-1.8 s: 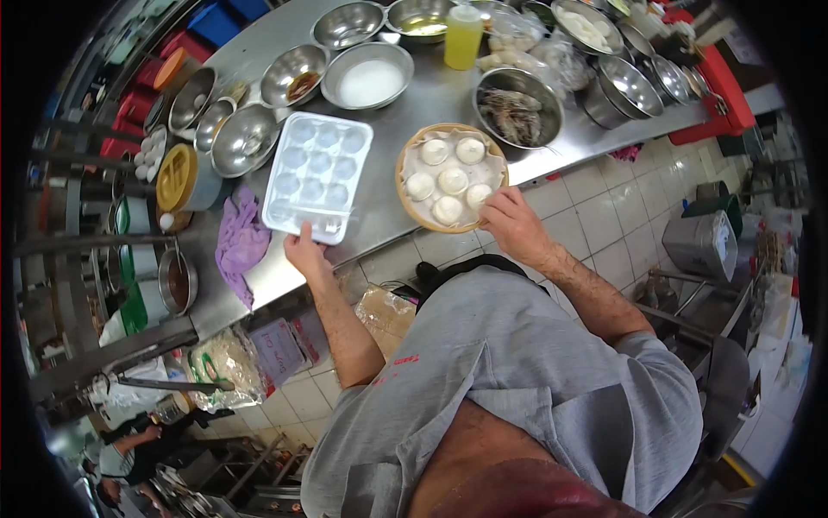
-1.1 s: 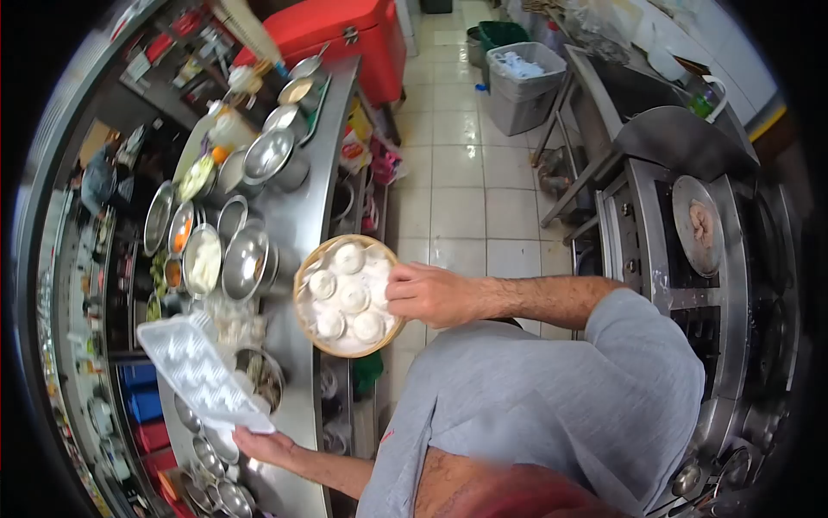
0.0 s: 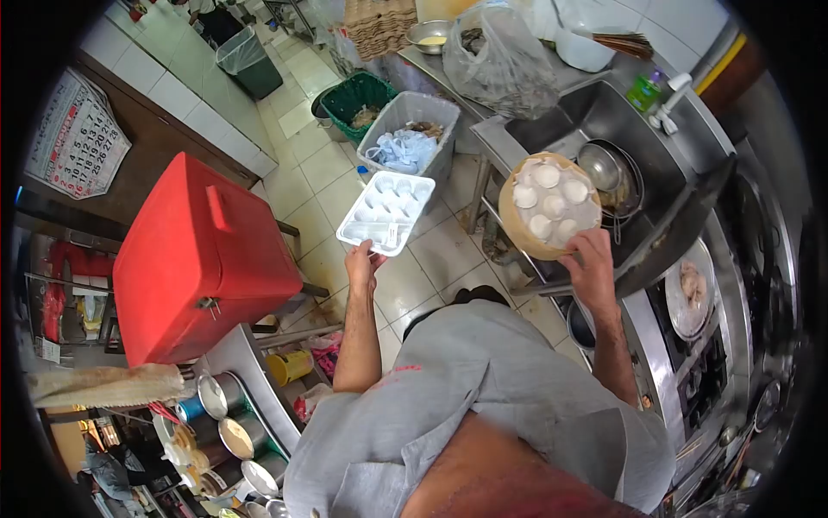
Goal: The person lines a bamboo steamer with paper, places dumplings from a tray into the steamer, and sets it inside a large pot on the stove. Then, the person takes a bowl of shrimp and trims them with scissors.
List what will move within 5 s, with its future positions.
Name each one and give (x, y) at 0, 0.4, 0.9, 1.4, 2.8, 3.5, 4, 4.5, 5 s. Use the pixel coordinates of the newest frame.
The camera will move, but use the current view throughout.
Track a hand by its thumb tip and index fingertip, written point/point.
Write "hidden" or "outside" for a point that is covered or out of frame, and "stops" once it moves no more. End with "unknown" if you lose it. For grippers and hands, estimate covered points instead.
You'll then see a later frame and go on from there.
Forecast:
bamboo steamer with dumplings: (550, 205) (566, 152) (592, 215) (568, 483) outside outside hidden hidden hidden
white plastic dumpling tray: (386, 212) (351, 109) (370, 94) hidden hidden hidden hidden hidden hidden
left hand: (369, 239)/(371, 239) (337, 125)/(338, 129) (429, 178)/(434, 181) (509, 282)/(507, 280) outside outside outside unknown
right hand: (566, 260)/(572, 248) (561, 198)/(571, 183) (548, 242)/(565, 237) (521, 484)/(534, 492) outside outside outside unknown

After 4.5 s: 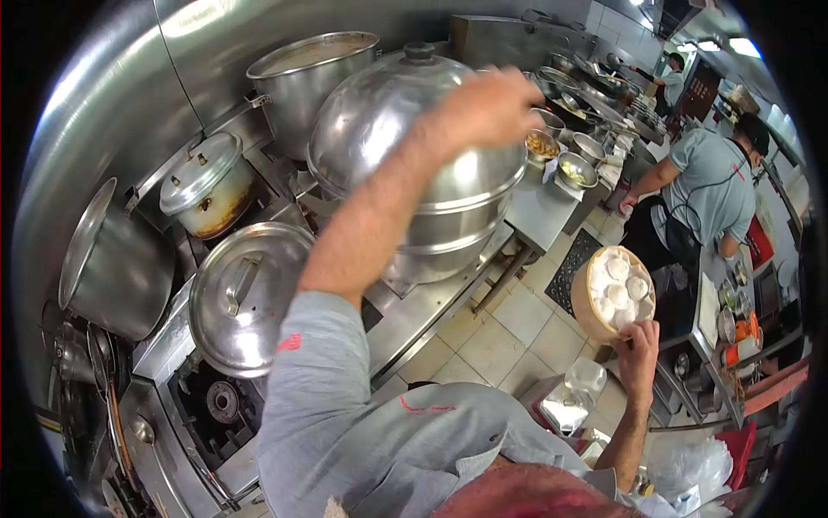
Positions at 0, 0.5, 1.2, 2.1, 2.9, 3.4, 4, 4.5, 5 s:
bamboo steamer with dumplings: (613, 294) (600, 157) (464, 119) hidden (464, 136) hidden hidden hidden hidden
large domed steel lid: (414, 127) (433, 131) (385, 86) (458, 124) (393, 79) (455, 129) (404, 202) hidden hidden
left hand: (538, 123)/(535, 97) (433, 52)/(425, 47) (286, 14)/(279, 11) (423, 34)/(407, 17) (290, 12)/(280, 10) (428, 41)/(415, 25) (272, 389)/(240, 367) outside outside
right hand: (619, 343)/(627, 334) (624, 197)/(629, 184) (494, 127)/(486, 121) (556, 122)/(551, 116) (525, 126)/(516, 117) (559, 228)/(551, 223) (401, 386)/(391, 380) outside outside

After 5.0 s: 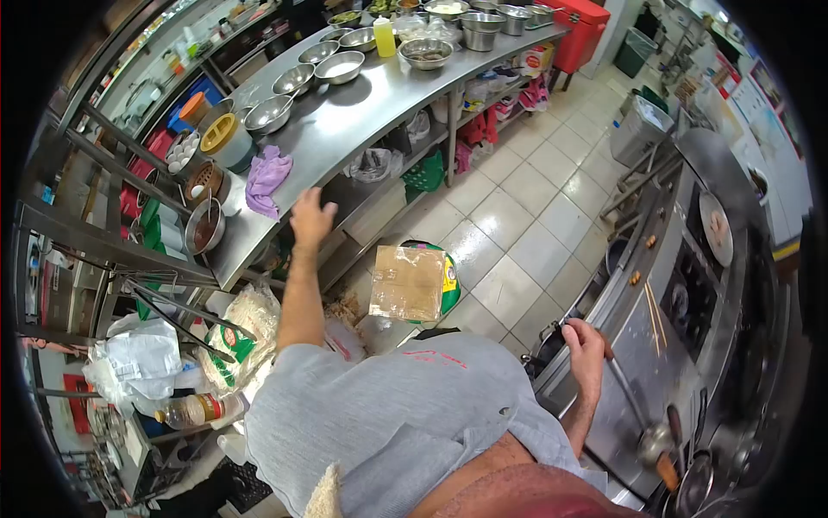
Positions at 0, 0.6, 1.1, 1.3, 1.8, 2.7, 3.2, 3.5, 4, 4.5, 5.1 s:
purple cloth: (267, 179) (296, 138) (344, 95) stops
steel bowl of shrimp: (426, 53) (426, 53) (426, 53) (422, 55) (515, 44) (602, 29) (571, 22) (557, 26) (565, 40) (555, 27) (550, 19)
left hand: (333, 205)/(318, 190) (308, 138)/(295, 136) (404, 53)/(395, 65) (408, 57)/(401, 64) (502, 37)/(494, 43) (593, 21)/(588, 20) (565, 17)/(558, 17) (555, 24)/(546, 25) (576, 42)/(570, 46) (563, 26)/(557, 30) (554, 13)/(543, 15)
right hand: (568, 328)/(571, 322) (543, 162)/(545, 160) (519, 95)/(519, 96) (541, 91)/(540, 94) (600, 78)/(600, 76) (645, 81)/(645, 83) (600, 23)/(597, 22) outside outside outside outside

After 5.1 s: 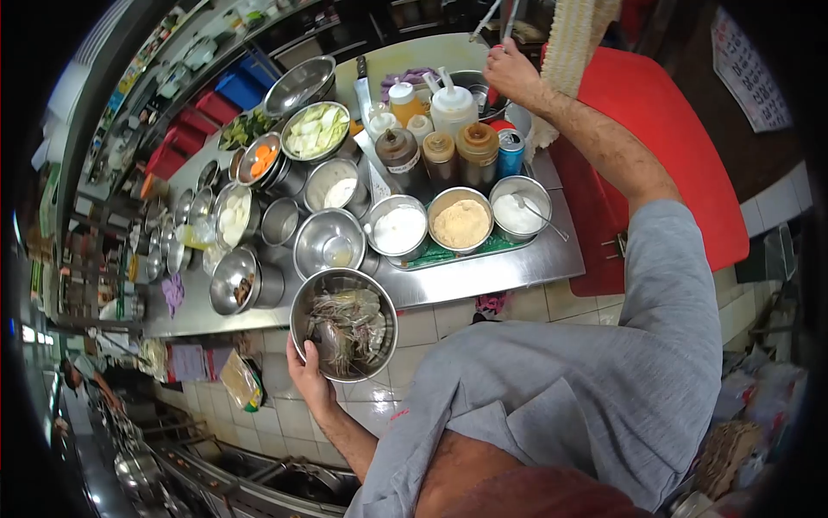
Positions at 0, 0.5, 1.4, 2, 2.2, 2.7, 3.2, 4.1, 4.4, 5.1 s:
steel bowl of shrimp: (343, 325) (358, 310) (665, 269) (674, 253) (674, 253) (674, 253) (674, 253) hidden hidden hidden
red-handled scissors: (503, 45) (500, 23) (610, 466) (613, 455) (627, 466) hidden outside outside outside outside
raw shrimp: hidden hidden hidden hidden (705, 251) hidden outside (698, 514) outside outside
left hand: (307, 341)/(297, 327) (315, 312)/(309, 291) (635, 260)/(620, 181) (677, 289)/(700, 267) (706, 253)/(706, 235) unknown
right hand: (494, 74)/(497, 70) (499, 56)/(501, 50) (575, 494)/(602, 483) (575, 483)/(605, 476) (592, 479)/(627, 470) unknown

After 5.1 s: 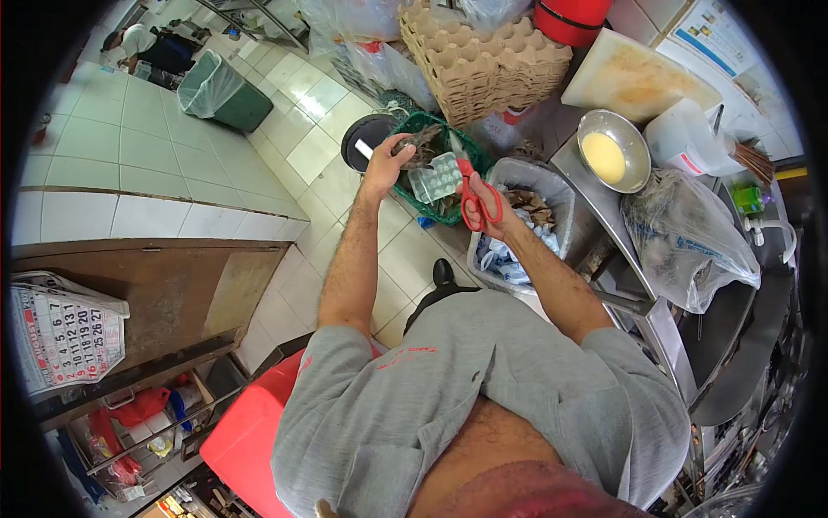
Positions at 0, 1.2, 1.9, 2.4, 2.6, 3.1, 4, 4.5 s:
red-handled scissors: (467, 175) (458, 169) (477, 177) (477, 176) (479, 181) (502, 179) (509, 220) (521, 225)
raw shrimp: (418, 140) (415, 146) (417, 144) (436, 156) (437, 160) (425, 170) (438, 183) (447, 187)
left hand: (414, 146)/(413, 137) (409, 152)/(407, 141) (412, 150)/(408, 138) (433, 162)/(429, 148) (436, 164)/(433, 150) (426, 182)/(426, 164) (441, 196)/(443, 177) (448, 200)/(455, 183)
right hand: (477, 173)/(457, 196) (470, 170)/(449, 193) (485, 181)/(467, 199) (483, 184)/(470, 200) (479, 196)/(479, 213) (514, 213)/(503, 201) (534, 235)/(516, 245) (546, 243)/(539, 254)

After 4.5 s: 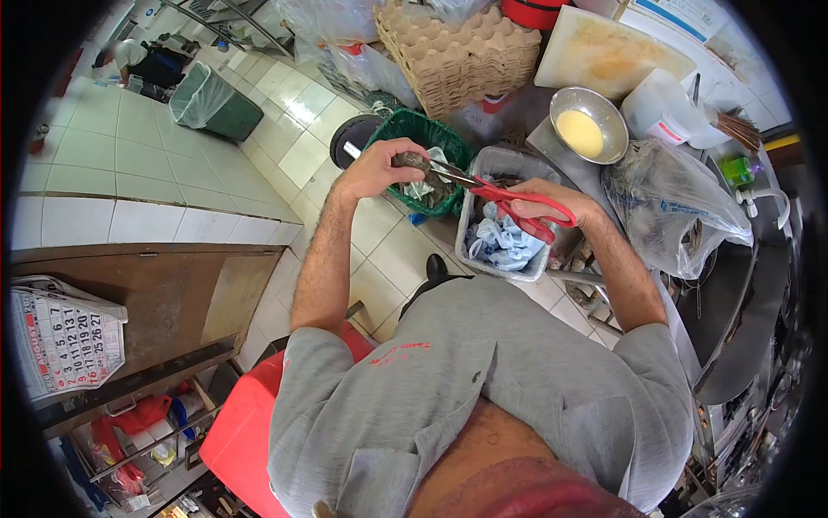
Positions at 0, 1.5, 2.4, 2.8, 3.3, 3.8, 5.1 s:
raw shrimp: (418, 164) (430, 171) (439, 172) (445, 174) (446, 174) (443, 171) (442, 182)
left hand: (420, 177)/(425, 160) (426, 172)/(434, 159) (432, 168)/(440, 156) (440, 174)/(449, 161) (440, 170)/(446, 160) (436, 165)/(442, 153) (434, 175)/(442, 162)
right hand: (513, 204)/(512, 221) (487, 233)/(486, 227) (499, 236)/(495, 225) (501, 234)/(498, 226) (504, 229)/(505, 228) (502, 230)/(500, 223) (503, 236)/(501, 233)

